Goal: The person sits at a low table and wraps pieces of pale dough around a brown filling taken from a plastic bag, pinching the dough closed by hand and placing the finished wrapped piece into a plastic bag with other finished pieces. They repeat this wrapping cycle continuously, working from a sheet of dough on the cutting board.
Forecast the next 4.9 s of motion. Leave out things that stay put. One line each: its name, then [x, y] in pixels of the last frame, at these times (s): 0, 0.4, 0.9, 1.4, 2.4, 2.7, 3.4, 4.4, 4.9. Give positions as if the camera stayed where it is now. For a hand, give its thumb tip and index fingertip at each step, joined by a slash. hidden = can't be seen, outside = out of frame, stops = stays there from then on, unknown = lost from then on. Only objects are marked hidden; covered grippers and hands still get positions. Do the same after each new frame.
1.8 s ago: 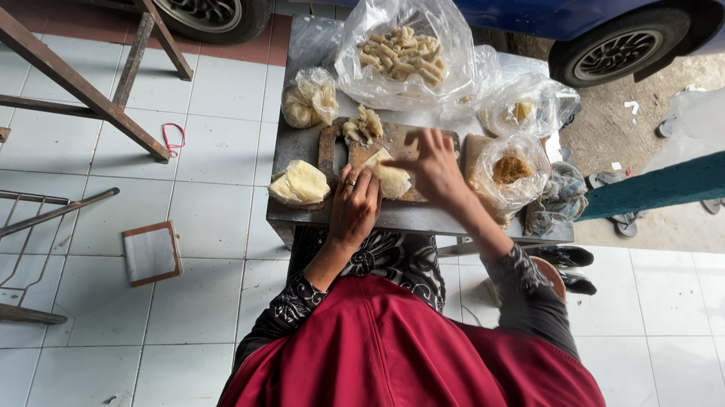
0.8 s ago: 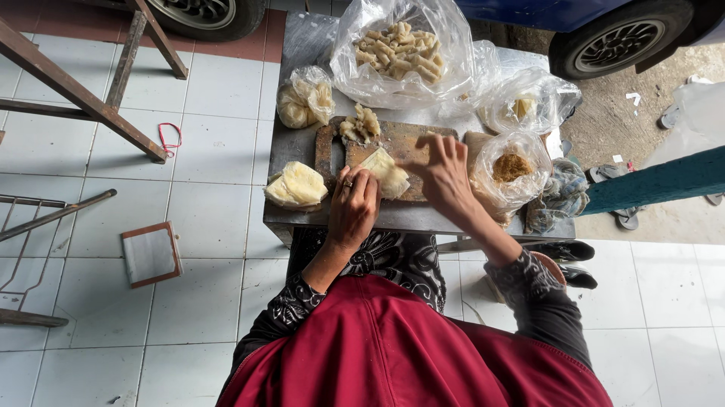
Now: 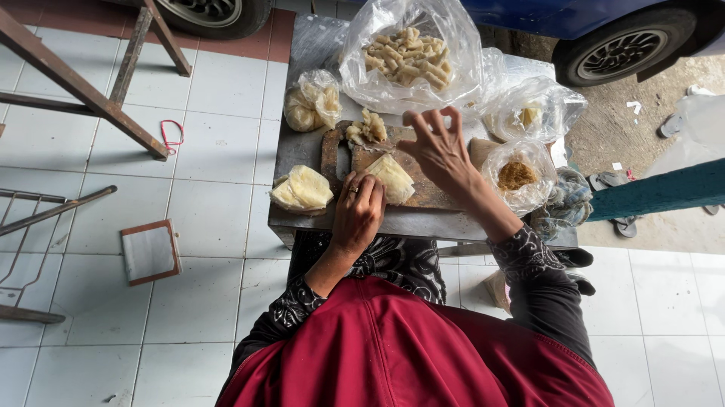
pinch of brown filling: hidden hidden hidden hidden [502, 165] [382, 181] [377, 187] hidden hidden
left hand: [382, 187]/[377, 180] [380, 188]/[377, 183] [379, 188]/[374, 185] [368, 186]/[360, 186] [348, 194]/[340, 182] [359, 189]/[349, 180] [359, 183]/[357, 185] [379, 190]/[378, 182] [380, 189]/[381, 183]
right hand: [409, 145]/[398, 150] [413, 153]/[383, 149] [405, 180]/[378, 163] [462, 193]/[447, 173] [503, 159]/[527, 151] [386, 177]/[404, 165] [411, 178]/[428, 162] [403, 187]/[424, 163] [398, 187]/[414, 173]

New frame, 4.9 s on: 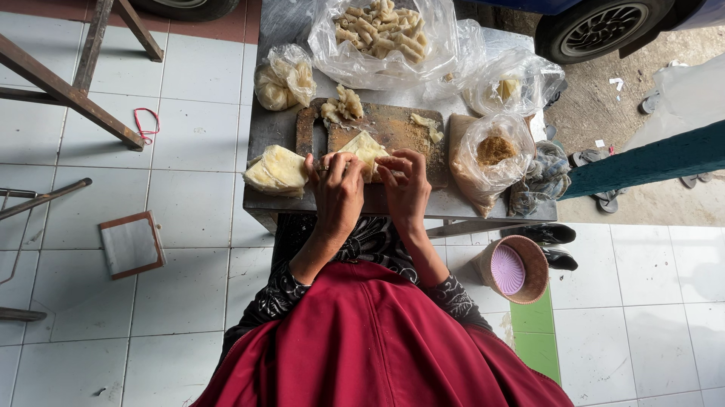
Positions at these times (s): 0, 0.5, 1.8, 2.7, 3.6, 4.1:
pale dough wrapper: [364, 156] [364, 154] [361, 151] [358, 150] [363, 152] [387, 134]
left hand: [362, 171]/[362, 164] [361, 173]/[359, 169] [359, 170]/[353, 164] [357, 164]/[355, 156] [342, 155]/[349, 138] [350, 158]/[349, 146]
right hand: [381, 169]/[396, 153] [371, 173]/[379, 163] [370, 171]/[372, 159] [364, 166]/[368, 154] [366, 148]/[371, 143] [375, 141]/[379, 134]

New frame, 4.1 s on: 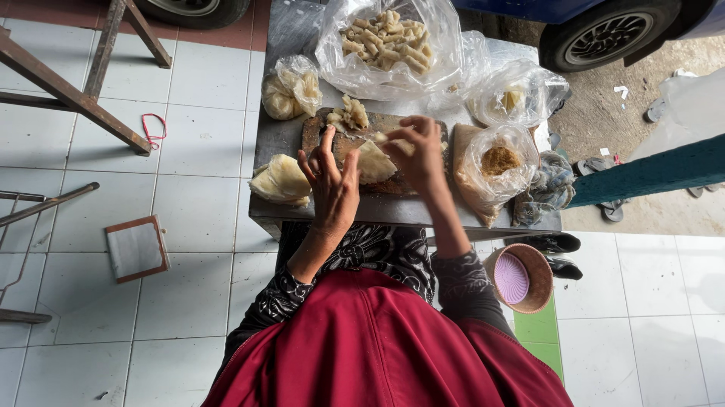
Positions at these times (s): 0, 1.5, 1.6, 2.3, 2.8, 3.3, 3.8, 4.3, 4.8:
pale dough wrapper: [392, 144] [373, 154] [379, 158] [381, 115] hidden hidden hidden hidden hidden
pinch of brown filling: hidden hidden hidden hidden hidden [479, 160] [365, 165] [372, 172] [372, 172]
left hand: [354, 166]/[353, 153] [370, 162]/[372, 146] [373, 163]/[374, 147] [368, 122]/[368, 107] [323, 132]/[313, 130] [340, 167]/[330, 164] [340, 161]/[337, 163] [341, 162]/[339, 163] [345, 169]/[342, 165]
right hand: [380, 149]/[383, 142] [387, 156]/[377, 162] [386, 161]/[374, 159] [420, 169]/[413, 134] [463, 165]/[467, 154] [482, 152]/[497, 144] [363, 162]/[375, 156] [399, 163]/[414, 149] [390, 171]/[408, 153]

